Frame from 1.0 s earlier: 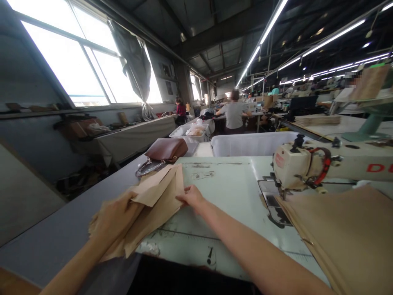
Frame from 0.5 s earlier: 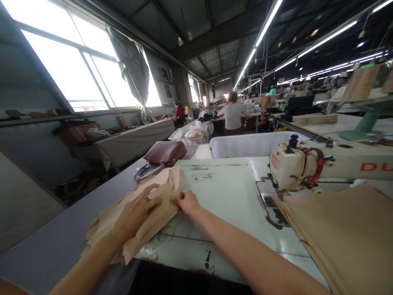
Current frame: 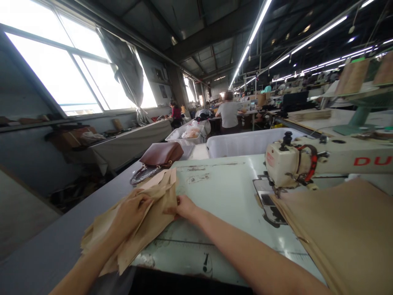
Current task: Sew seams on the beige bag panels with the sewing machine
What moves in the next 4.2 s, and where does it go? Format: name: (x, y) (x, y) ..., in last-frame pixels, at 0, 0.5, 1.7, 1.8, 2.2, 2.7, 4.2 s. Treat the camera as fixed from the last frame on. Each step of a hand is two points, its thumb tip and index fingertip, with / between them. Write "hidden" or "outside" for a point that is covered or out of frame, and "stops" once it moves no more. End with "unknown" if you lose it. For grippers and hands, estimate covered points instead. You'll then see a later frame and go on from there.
bunch of beige fabric panels: (135, 211) (81, 189) (126, 225) (125, 225) (126, 225) (127, 221) hidden
left hand: (151, 197)/(150, 201) (105, 157)/(106, 161) (156, 214)/(161, 215) (165, 214)/(164, 213) (168, 214)/(165, 213) (166, 211)/(163, 215) unknown

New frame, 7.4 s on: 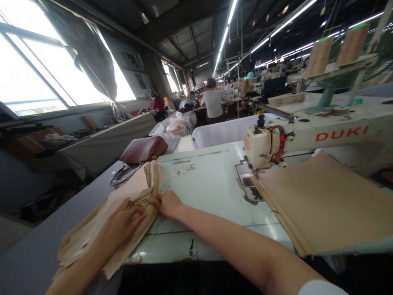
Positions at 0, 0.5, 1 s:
left hand: (145, 212)/(143, 214) (148, 222)/(146, 216) (142, 212)/(141, 217)
right hand: (148, 201)/(156, 208) (154, 220)/(163, 206) (154, 196)/(157, 211)

